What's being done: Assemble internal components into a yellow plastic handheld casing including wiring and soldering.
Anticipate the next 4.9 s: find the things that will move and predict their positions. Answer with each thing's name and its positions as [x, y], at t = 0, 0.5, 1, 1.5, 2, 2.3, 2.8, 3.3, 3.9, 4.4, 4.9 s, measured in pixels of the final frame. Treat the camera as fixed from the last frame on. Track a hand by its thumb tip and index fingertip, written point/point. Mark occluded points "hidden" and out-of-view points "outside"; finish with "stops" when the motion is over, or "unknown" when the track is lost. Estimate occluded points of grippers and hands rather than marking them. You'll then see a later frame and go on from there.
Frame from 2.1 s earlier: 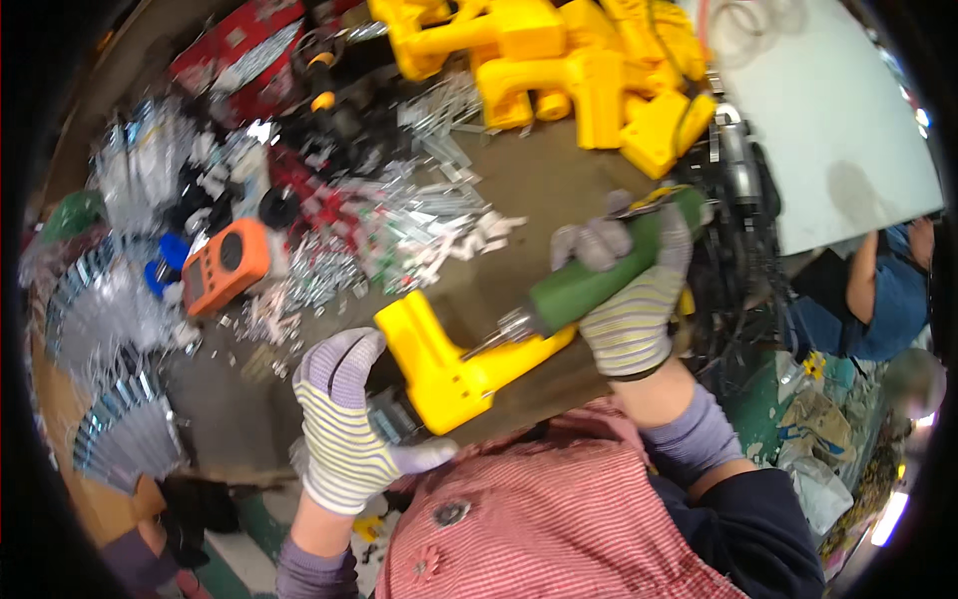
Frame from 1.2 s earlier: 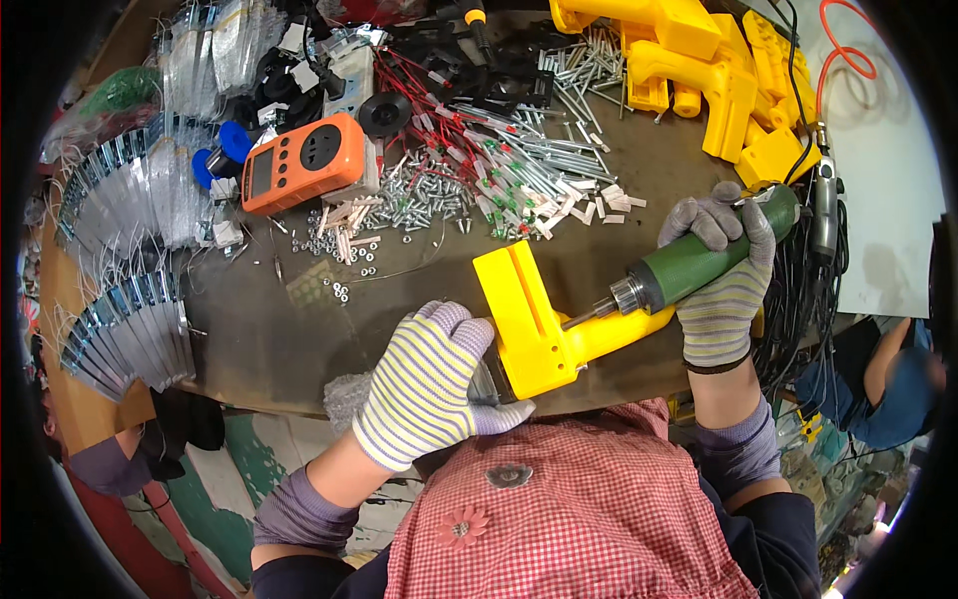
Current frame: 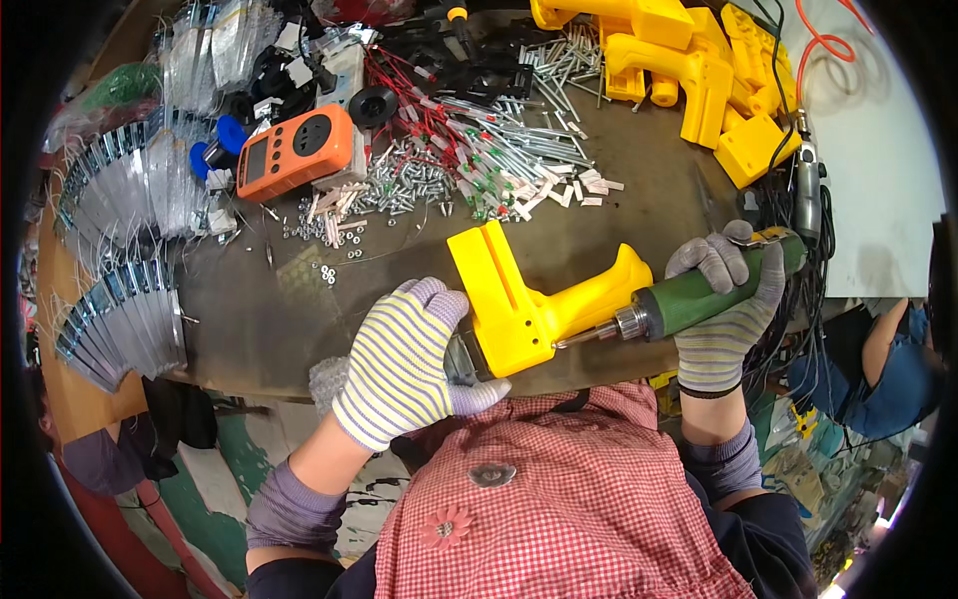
green electric screwdriver: [698, 297] [700, 296] [697, 304] [694, 305] [692, 308] [694, 290] [675, 144] [674, 157] stops
yellow casing half with bubble-wrapped blade: [513, 329] [524, 328] [527, 329] [526, 329] [527, 329] [525, 326] [523, 327] [515, 349] [513, 359] [520, 360] [523, 357]
red indicator light with red lead: hidden hidden hidden hidden hidden hidden hidden hidden [620, 329] [572, 409] [579, 412]
left hand: [498, 385]/[461, 314] [505, 387]/[469, 315] [509, 378]/[476, 312] [510, 375]/[476, 312] [509, 377]/[473, 312] [507, 380]/[475, 310] [421, 400]/[398, 313] [428, 387]/[423, 340] [452, 109]/[453, 95] [484, 233]/[483, 203] [497, 247]/[516, 196]
right hand: [779, 248]/[748, 230] [780, 251]/[757, 246] [777, 263]/[756, 272] [776, 266]/[752, 274] [777, 272]/[750, 282] [786, 237]/[745, 217] [665, 167]/[686, 97] [475, 113]/[477, 89] [565, 352]/[558, 332] [561, 374]/[547, 363] [564, 367]/[545, 352]

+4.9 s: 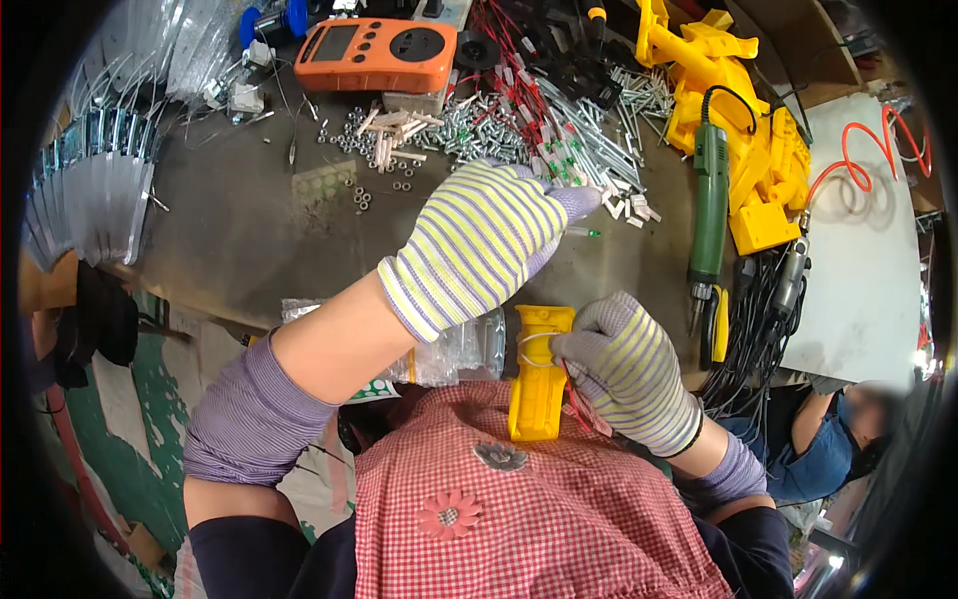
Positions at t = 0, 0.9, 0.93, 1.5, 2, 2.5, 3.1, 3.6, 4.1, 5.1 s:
yellow casing half with bubble-wrapped blade: [540, 344] [544, 428] [546, 427] [544, 344] [546, 345] [549, 347] [547, 340] [554, 362] [559, 356] [534, 305]
red indicator light with red lead: [581, 409] [649, 319] [646, 323] [613, 352] [614, 363] [603, 358] [593, 333] [619, 378] [627, 362] [610, 274]
green indicator light with red lead: [579, 232] [534, 301] [532, 304] [498, 354] [505, 361] [515, 366] hidden hidden [612, 388] [545, 233]
left hand: [551, 232]/[588, 192] [578, 390]/[540, 358] [573, 383]/[538, 358] [524, 361]/[505, 348] [529, 372]/[512, 354] [536, 374]/[518, 353] [452, 380]/[430, 358] [459, 398]/[482, 329] [473, 392]/[508, 323] [525, 274]/[525, 263]
right hand: [573, 363]/[561, 344] [588, 338]/[586, 318] [586, 339]/[583, 318] [584, 343]/[570, 326] [583, 353]/[572, 334] [583, 350]/[572, 336] [560, 361]/[578, 341] [557, 385]/[558, 315] [562, 364]/[553, 310] [591, 300]/[613, 270]

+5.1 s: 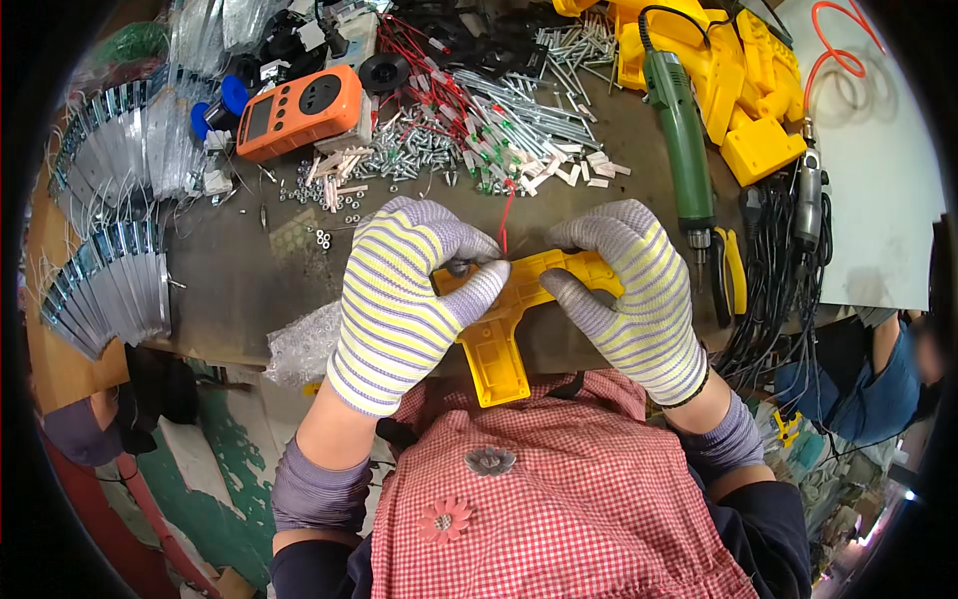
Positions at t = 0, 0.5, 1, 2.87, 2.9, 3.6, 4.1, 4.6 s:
red indicator light with red lead: [567, 250] [539, 203] [557, 198] [527, 210] [528, 208] [531, 214] hidden hidden
green indicator light with red lead: [504, 222] [513, 210] hidden [534, 211] [538, 208] [498, 217] hidden hidden
left hand: [480, 270]/[474, 259] [456, 313]/[445, 288] [461, 341]/[441, 329] [464, 303]/[451, 290] [468, 305]/[455, 292] [462, 278]/[453, 269] [454, 287]/[446, 281] [456, 292]/[447, 286]
right hand: [559, 280]/[571, 244] [499, 270]/[499, 250] [501, 265]/[501, 252] [522, 278]/[513, 249] [525, 270]/[519, 239] [484, 307]/[488, 280] [493, 263]/[497, 234] [505, 232]/[514, 210]

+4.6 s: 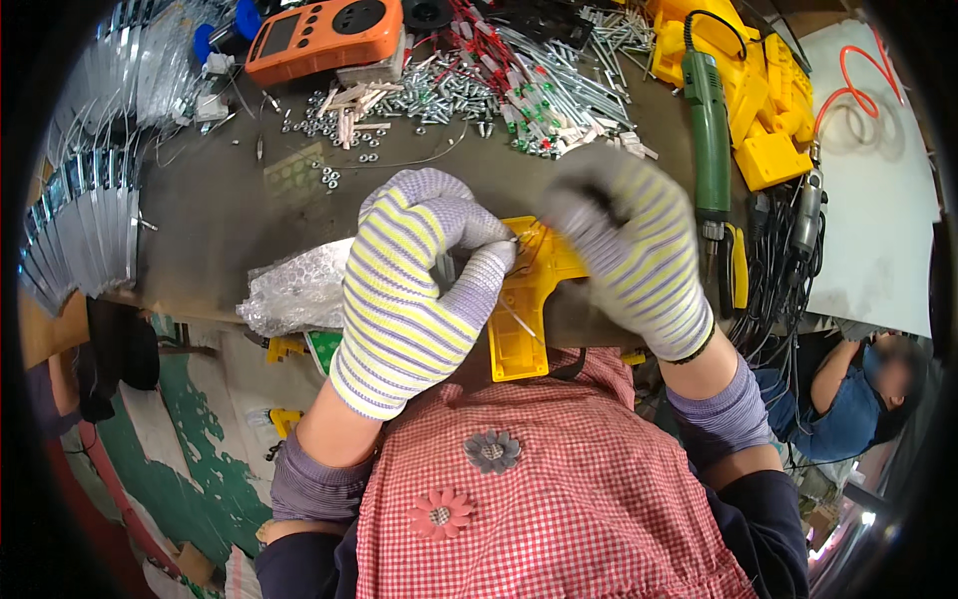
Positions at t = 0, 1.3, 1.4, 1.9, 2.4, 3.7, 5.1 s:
left hand: [484, 250]/[479, 242] [481, 227]/[470, 221] [482, 229]/[474, 221] [488, 233]/[481, 218] [487, 240]/[479, 224] [480, 229]/[471, 219] [490, 238]/[477, 221]
right hand: [557, 189]/[562, 169] [501, 269]/[512, 246] [507, 261]/[516, 242] [504, 264]/[510, 245] [501, 269]/[510, 248] [508, 275]/[510, 250] [502, 282]/[504, 254]

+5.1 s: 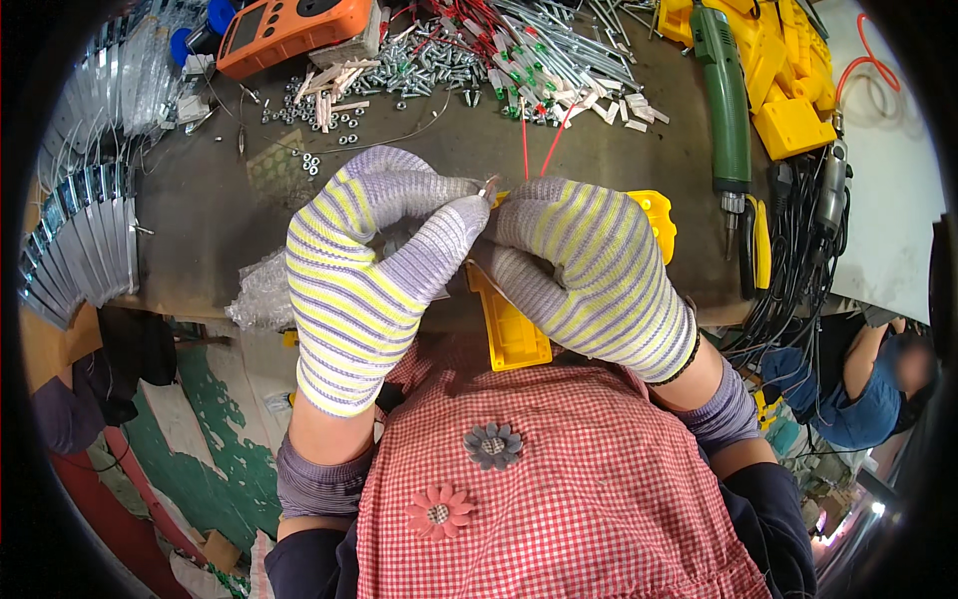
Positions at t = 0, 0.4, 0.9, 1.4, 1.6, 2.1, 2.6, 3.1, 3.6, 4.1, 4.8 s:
red indicator light with red lead: [554, 147] [575, 127] [572, 154] stops
green indicator light with red lead: [525, 150] [546, 137] [556, 156] stops
left hand: [475, 218]/[460, 200] [484, 229]/[466, 205] [499, 265]/[490, 247] [503, 268]/[497, 253] [501, 265]/[491, 242] [489, 263]/[489, 245] [492, 260]/[486, 240] [485, 275]/[484, 251] [472, 257]/[473, 238] [471, 246]/[473, 226] [470, 250]/[470, 228]
right hand: [492, 265]/[495, 234] [538, 232]/[544, 200] [548, 263]/[545, 275] [546, 260]/[556, 288] [555, 234]/[553, 181] [553, 265]/[569, 250] [552, 238]/[571, 241] [534, 289]/[548, 261] [621, 125]/[631, 119] [637, 124]/[625, 101] [562, 227]/[559, 202]

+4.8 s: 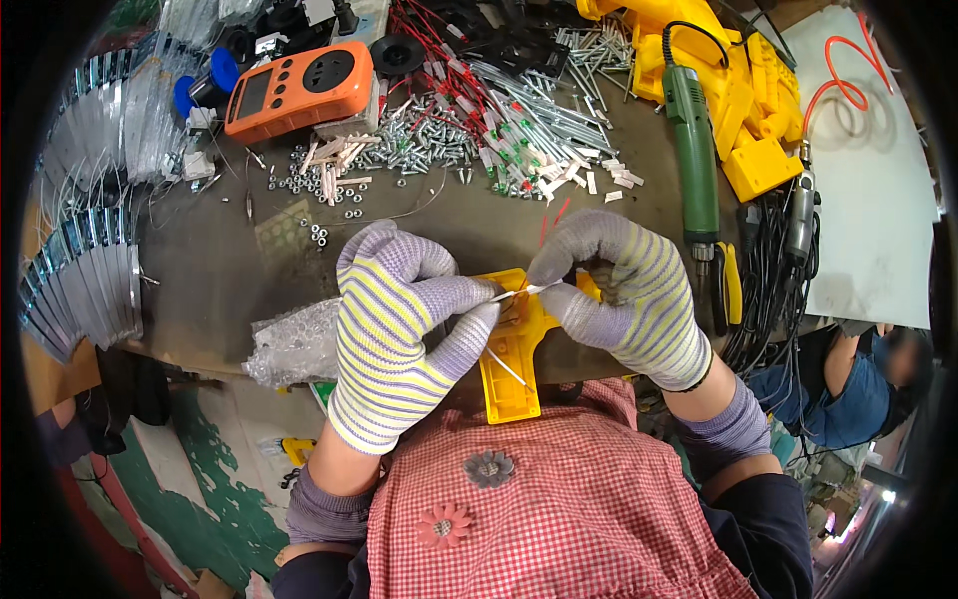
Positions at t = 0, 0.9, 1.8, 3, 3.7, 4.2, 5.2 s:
yellow casing half with bubble-wrapped blade: [512, 317] [512, 317] [495, 315] [500, 314] [500, 314] [500, 314] [458, 310]
small white wire connector: [542, 286] [500, 298] [486, 295] stops
bundled black power cord: hidden hidden hidden [665, 163] [652, 139] [647, 154] [664, 163]
left hand: [468, 314]/[468, 296] [441, 315]/[453, 283] [424, 368]/[409, 277] [351, 185]/[353, 168] [434, 18]/outside outside [379, 371]/[381, 273]
right hand: [548, 293]/[545, 272] [546, 293]/[564, 259] [871, 215]/[890, 189] [696, 120]/[697, 97] [560, 203]/[525, 175] [533, 239]/[529, 213] [637, 334]/[631, 312]

